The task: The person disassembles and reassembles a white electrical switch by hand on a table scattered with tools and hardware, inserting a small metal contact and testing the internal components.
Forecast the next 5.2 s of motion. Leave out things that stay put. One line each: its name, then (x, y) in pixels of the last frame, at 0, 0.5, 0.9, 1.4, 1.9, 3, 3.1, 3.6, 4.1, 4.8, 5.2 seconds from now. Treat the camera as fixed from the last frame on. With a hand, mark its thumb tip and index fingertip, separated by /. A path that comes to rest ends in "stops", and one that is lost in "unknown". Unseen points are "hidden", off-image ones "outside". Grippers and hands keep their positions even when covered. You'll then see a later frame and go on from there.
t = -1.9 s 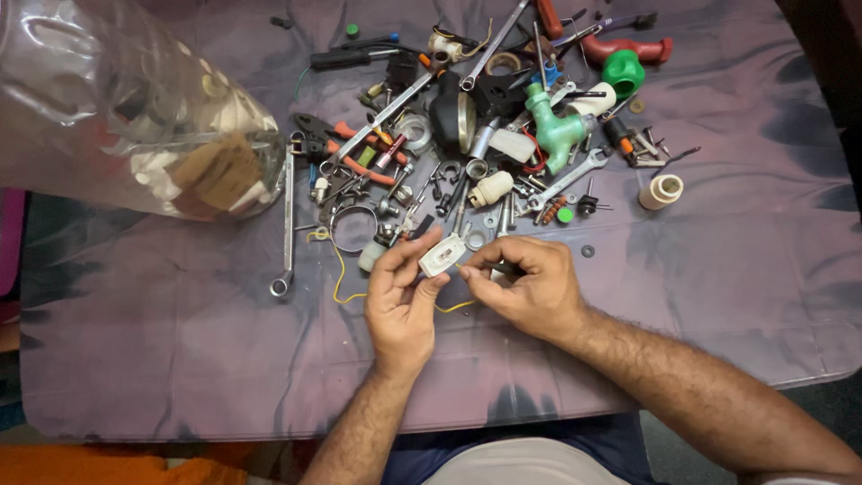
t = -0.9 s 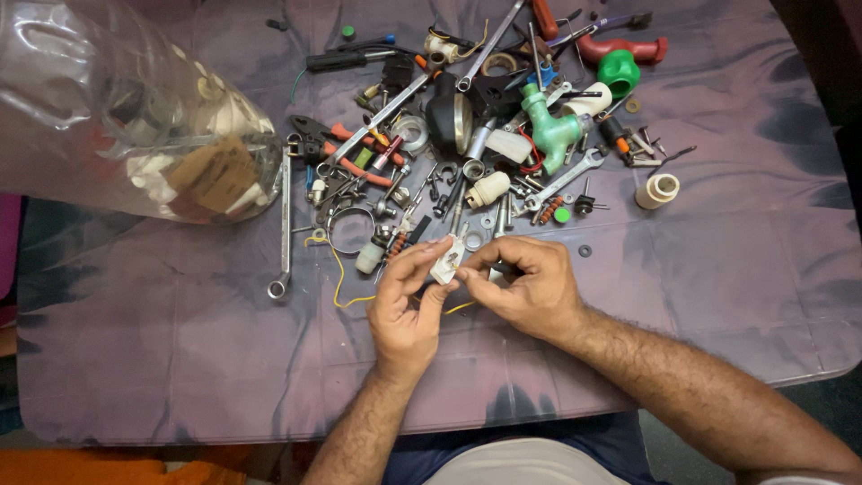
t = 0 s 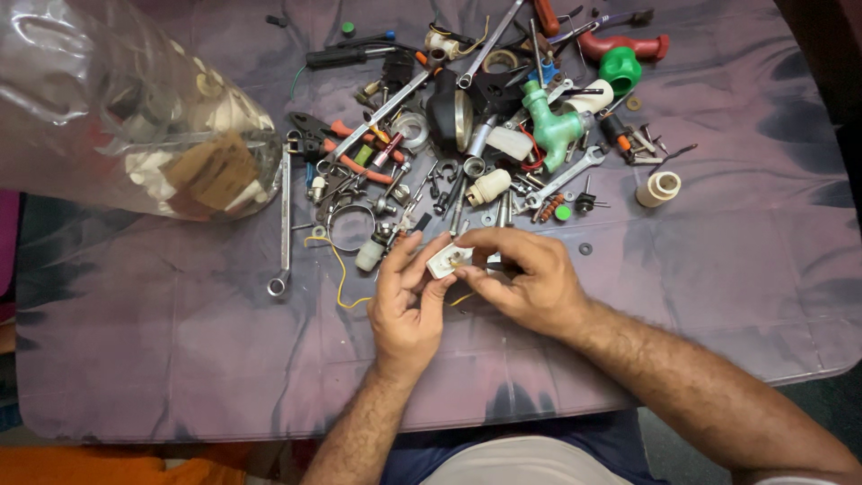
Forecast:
white electrical switch body: (448, 260) (446, 261) (446, 262) (442, 255) (431, 251) (440, 252) (442, 253) (446, 256) (451, 258) (449, 263) (433, 253)
small black screwdriver: hidden (477, 260) (496, 264) (505, 255) (514, 246) (508, 262) (509, 262) (508, 259) (509, 257) (500, 261) (521, 292)
left hand: (446, 274)/(417, 236) (444, 273)/(419, 236) (447, 273)/(439, 248) (443, 269)/(432, 233) (426, 261)/(411, 229) (439, 268)/(426, 240) (440, 269)/(426, 241) (445, 270)/(436, 245) (456, 277)/(439, 246) (453, 272)/(441, 246) (431, 264)/(414, 240)
right hand: (469, 271)/(468, 241) (470, 274)/(464, 255) (470, 272)/(463, 255) (464, 276)/(459, 250) (477, 235)/(469, 218) (474, 272)/(473, 261) (473, 272)/(474, 260) (471, 270)/(474, 261) (474, 268)/(480, 260) (470, 272)/(475, 265) (481, 301)/(480, 289)

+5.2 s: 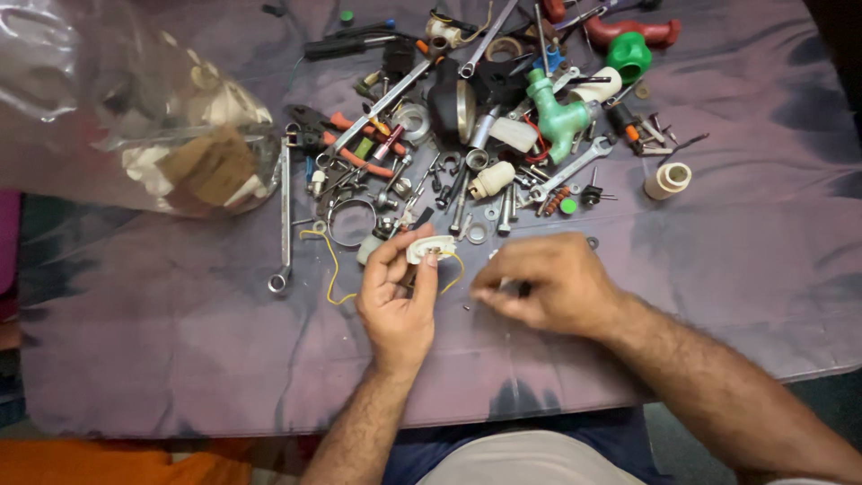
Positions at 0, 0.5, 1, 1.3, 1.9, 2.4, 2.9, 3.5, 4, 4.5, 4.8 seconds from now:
white electrical switch body: (431, 249) (425, 248) (447, 258) (450, 261) (448, 265) (440, 254) stops
small black screwdriver: (521, 288) (467, 321) (502, 272) (503, 264) (504, 250) (506, 238) (465, 257) stops
tiny metal screw: (467, 307) (464, 287) (459, 265) hidden hidden hidden hidden hidden hidden hidden hidden
left hand: (430, 260)/(412, 236) (424, 259)/(407, 235) (450, 268)/(435, 241) (454, 270)/(440, 245) (455, 269)/(443, 246) (444, 264)/(428, 240) (439, 263)/(424, 238) (442, 263)/(427, 239) (443, 263)/(428, 242) stops
right hand: (481, 297)/(479, 285) (477, 328)/(464, 309) (475, 268)/(473, 255) (475, 265)/(470, 256) (470, 269)/(473, 256) (498, 252)/(495, 228) (477, 270)/(474, 252) stops

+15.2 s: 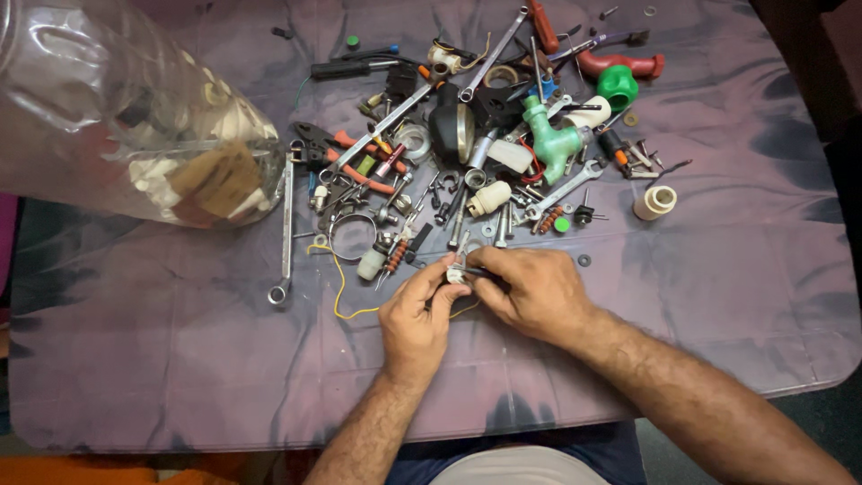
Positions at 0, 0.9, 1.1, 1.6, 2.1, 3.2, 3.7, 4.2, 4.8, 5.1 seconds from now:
small black screwdriver: (485, 273) (525, 265) (520, 271) (504, 265) (496, 273) (490, 271) (517, 267) (500, 274) stops
left hand: (457, 283)/(447, 255) (451, 283)/(446, 256) (450, 283)/(447, 256) (456, 281)/(450, 258) (453, 282)/(453, 259) (457, 280)/(447, 256) (446, 277)/(434, 257) stops
right hand: (475, 282)/(474, 263) (506, 270)/(499, 253) (500, 277)/(493, 259) (482, 283)/(487, 254) (481, 282)/(480, 269) (473, 281)/(469, 274) (501, 269)/(496, 255) (489, 282)/(485, 261) stops

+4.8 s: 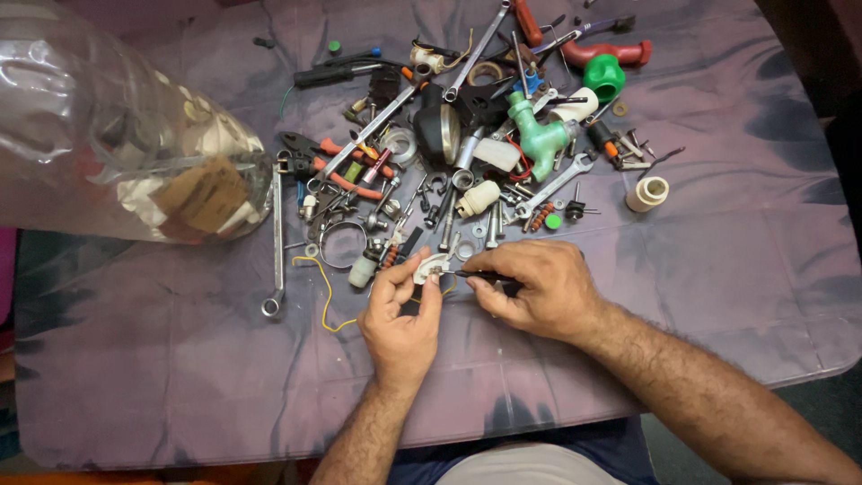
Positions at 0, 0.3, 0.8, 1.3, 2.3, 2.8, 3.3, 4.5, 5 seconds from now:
small black screwdriver: (485, 276) (485, 276) (485, 277) (458, 275) (451, 274) (456, 275) (454, 275) (454, 275) (485, 269)

